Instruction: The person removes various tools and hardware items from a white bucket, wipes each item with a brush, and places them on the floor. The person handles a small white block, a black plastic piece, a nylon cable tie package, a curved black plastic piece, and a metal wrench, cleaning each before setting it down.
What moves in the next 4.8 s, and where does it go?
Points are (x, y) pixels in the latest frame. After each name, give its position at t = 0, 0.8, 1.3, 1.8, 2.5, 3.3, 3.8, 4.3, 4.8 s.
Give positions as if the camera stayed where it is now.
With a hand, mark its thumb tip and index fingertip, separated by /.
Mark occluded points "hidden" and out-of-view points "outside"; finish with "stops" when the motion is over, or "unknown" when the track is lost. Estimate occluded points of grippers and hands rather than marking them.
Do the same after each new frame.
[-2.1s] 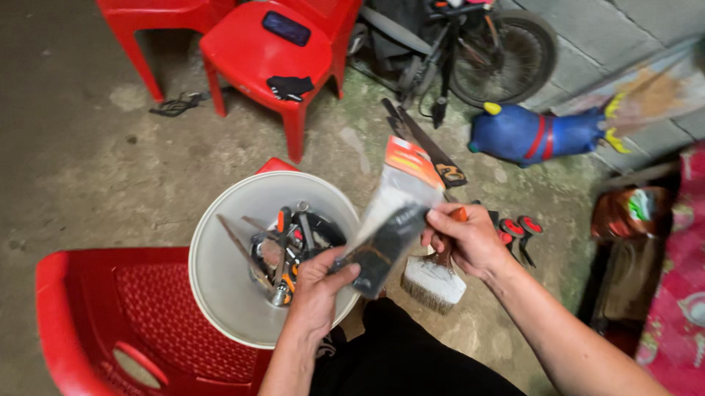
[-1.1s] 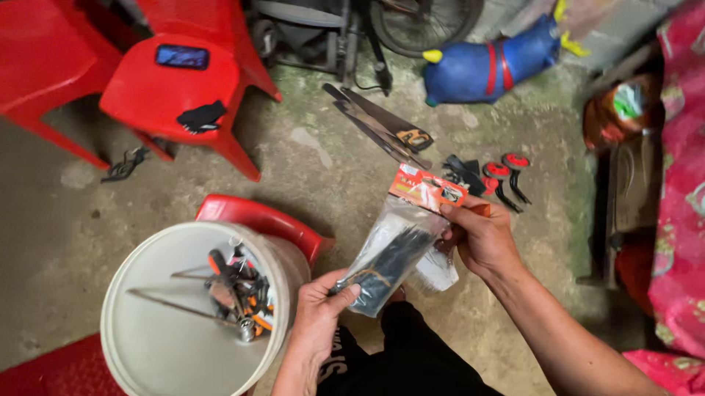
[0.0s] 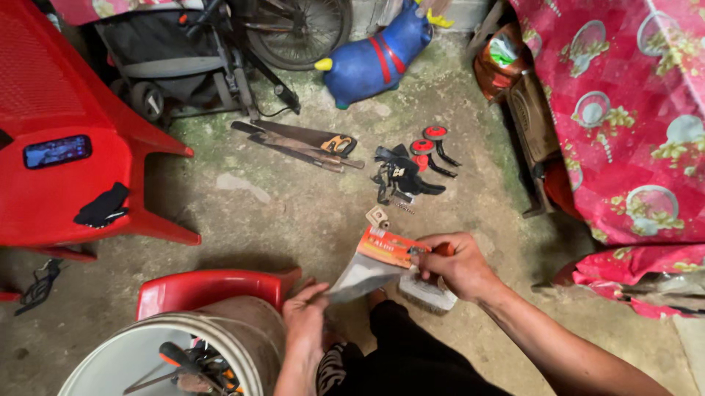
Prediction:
cable tie package with orange header: (372, 267) (353, 270) (376, 235) (385, 210) (397, 216) (421, 223) (419, 187) (423, 200) (402, 180)
wide paintbrush with orange handle: (432, 282) (463, 245) (463, 225) (478, 230) (487, 212) (463, 216) (458, 196) (460, 199) (471, 228)
left hand: (328, 294)/(325, 279) (377, 272)/(380, 259) (412, 234)/(406, 224) (410, 212)/(410, 203) (427, 206)/(419, 187) (401, 241)/(399, 242) (392, 270)/(389, 269) (432, 190)/(419, 182) (429, 197)/(416, 185)
right hand: (417, 259)/(409, 252) (444, 251)/(436, 239) (442, 227)/(438, 233) (449, 195)/(447, 193) (469, 201)/(455, 193) (438, 191)/(435, 191) (436, 167)/(435, 171) (438, 173)/(438, 175) (451, 196)/(454, 200)

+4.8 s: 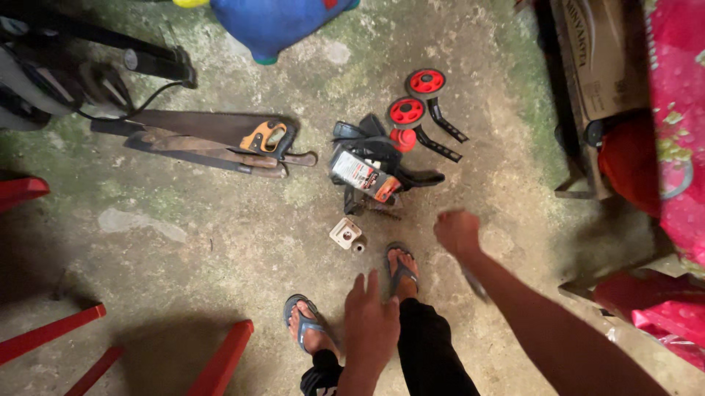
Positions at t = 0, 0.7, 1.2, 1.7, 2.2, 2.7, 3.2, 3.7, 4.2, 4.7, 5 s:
wide paintbrush with orange handle: (470, 278) (405, 353) outside outside outside outside outside outside outside outside outside
left hand: (395, 301)/(372, 271) (351, 383)/(332, 357) outside outside outside outside outside outside outside outside outside
right hand: (439, 222)/(445, 227) (392, 357)/(390, 343) outside outside outside outside outside outside outside outside outside

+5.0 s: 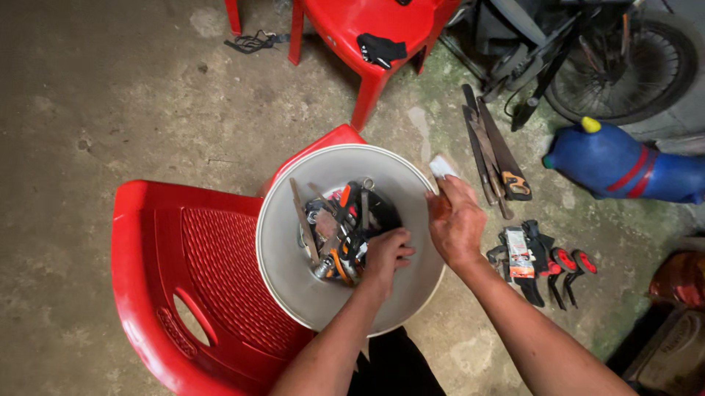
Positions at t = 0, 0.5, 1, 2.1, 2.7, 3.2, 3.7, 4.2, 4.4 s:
wide paintbrush with orange handle: (444, 178) (433, 183) (430, 182) (431, 183) (433, 183) (436, 186) (544, 294) (608, 257) (675, 283)
curved black plastic piece: (382, 211) (382, 211) (382, 211) (382, 211) (387, 215) (418, 234) (447, 239) (504, 288) (504, 282)
left hand: (407, 240)/(410, 239) (360, 233)/(361, 225) (349, 237)/(355, 224) (377, 241)/(371, 230) (398, 218)/(396, 223) (401, 259)/(408, 244) (404, 290)/(409, 275) (427, 323)/(426, 318) (423, 312)/(420, 312)
right hand: (430, 195)/(440, 180) (423, 196)/(434, 183) (418, 195)/(430, 182) (420, 193)/(432, 180) (423, 195)/(435, 181) (423, 192)/(437, 181) (546, 299)/(533, 279) (604, 244)/(601, 235) (677, 289)/(676, 266)

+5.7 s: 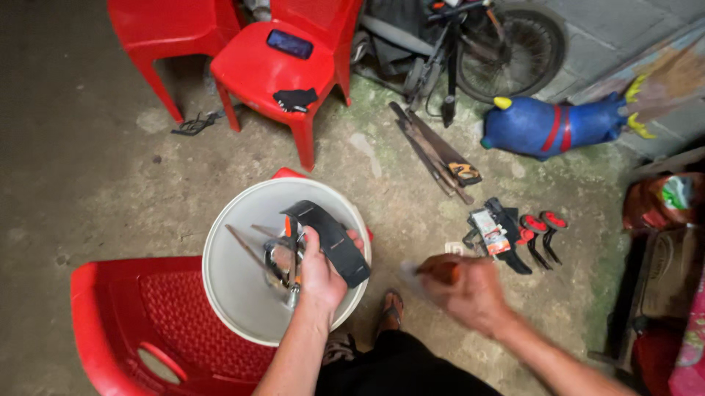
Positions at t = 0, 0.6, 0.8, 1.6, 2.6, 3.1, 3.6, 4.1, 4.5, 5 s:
wide paintbrush with orange handle: (432, 272) (429, 235) (436, 255) (413, 258) (470, 235) (475, 227) (472, 230) (468, 239) (431, 245) (443, 242)
curved black plastic piece: (333, 239) (336, 227) (349, 228) (374, 248) (378, 258) (369, 242) (369, 244) (355, 250) (361, 255) (367, 258)
left hand: (305, 226)/(343, 227) (330, 231)/(352, 230) (354, 241)/(356, 229) (359, 244)/(382, 251) (380, 270)/(387, 260) (368, 271)/(355, 243) (367, 275)/(351, 239) (329, 246)/(360, 240) (341, 245)/(368, 253) (348, 249)/(376, 254)
right hand: (422, 277)/(418, 266) (421, 238)/(422, 226) (429, 257)/(427, 247) (418, 269)/(413, 249) (467, 247)/(470, 227) (464, 238)/(467, 219) (467, 238)/(468, 221) (485, 247)/(476, 230) (434, 261)/(435, 240) (444, 248)/(446, 233)

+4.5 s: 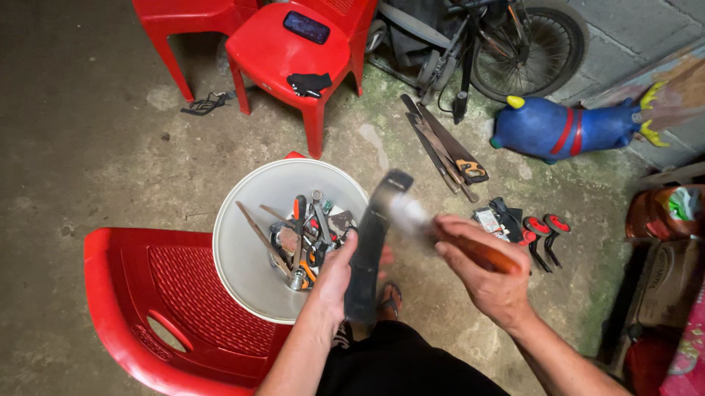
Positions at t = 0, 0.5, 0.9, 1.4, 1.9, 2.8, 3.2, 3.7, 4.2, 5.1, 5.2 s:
wide paintbrush with orange handle: (443, 234) (455, 232) (442, 240) (435, 278) (432, 286) (496, 198) (466, 243) (442, 280) (497, 197) (473, 278) (464, 277)
curved black plastic piece: (370, 242) (376, 245) (374, 244) (371, 229) (367, 215) (384, 237) (382, 239) (371, 225) (396, 261) (348, 229) (351, 229)
left hand: (350, 231)/(376, 241) (357, 235)/(385, 242) (357, 232)/(383, 239) (353, 223)/(381, 232) (351, 217)/(376, 217) (369, 231)/(391, 230) (373, 233)/(379, 219) (356, 209)/(396, 222) (382, 253)/(402, 278) (307, 202)/(345, 191) (317, 204)/(353, 194)
right hand: (444, 250)/(447, 230) (456, 237)/(458, 223) (443, 244)/(441, 230) (439, 286)/(433, 271) (434, 297)/(429, 281) (486, 213)/(496, 191) (473, 248)/(468, 232) (447, 279)/(442, 267) (501, 198)/(503, 184) (471, 288)/(467, 272) (467, 293)/(464, 276)

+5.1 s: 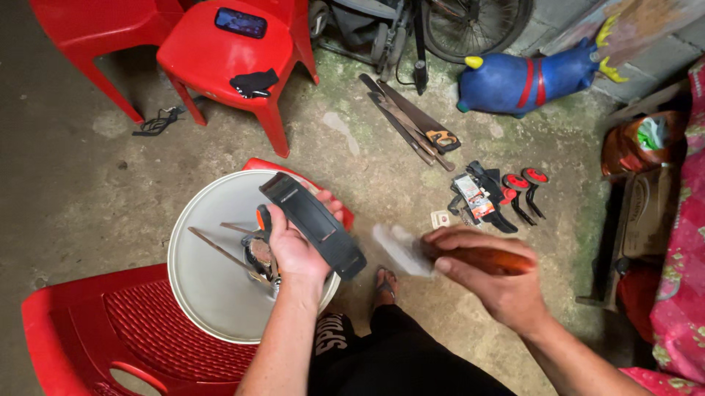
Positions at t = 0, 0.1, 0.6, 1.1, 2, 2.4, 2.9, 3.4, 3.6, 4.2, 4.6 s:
wide paintbrush with orange handle: (443, 255) (432, 257) (437, 260) (436, 276) (412, 266) (422, 258) (437, 255) (432, 242) (438, 236) (481, 229) (526, 262)
curved black plastic piece: (315, 223) (319, 223) (346, 231) (369, 227) (370, 243) (378, 234) (395, 228) (393, 218) (396, 210) (433, 207) (479, 214)
left hand: (267, 204)/(305, 184) (277, 204)/(314, 186) (294, 204)/(336, 188) (318, 195)/(351, 185) (337, 246)/(335, 241) (341, 247)/(330, 252) (333, 246)/(320, 255) (338, 239)/(327, 252) (339, 233)/(307, 221) (418, 206)/(424, 203) (482, 217)/(484, 206)
right hand: (442, 266)/(437, 250) (437, 274)/(432, 256) (429, 266)/(420, 252) (414, 261)/(407, 249) (395, 261)/(385, 254) (405, 246)/(394, 240) (417, 238)/(405, 231) (413, 225)/(405, 215) (420, 219)/(413, 207) (462, 224)/(454, 209) (509, 254)/(504, 244)

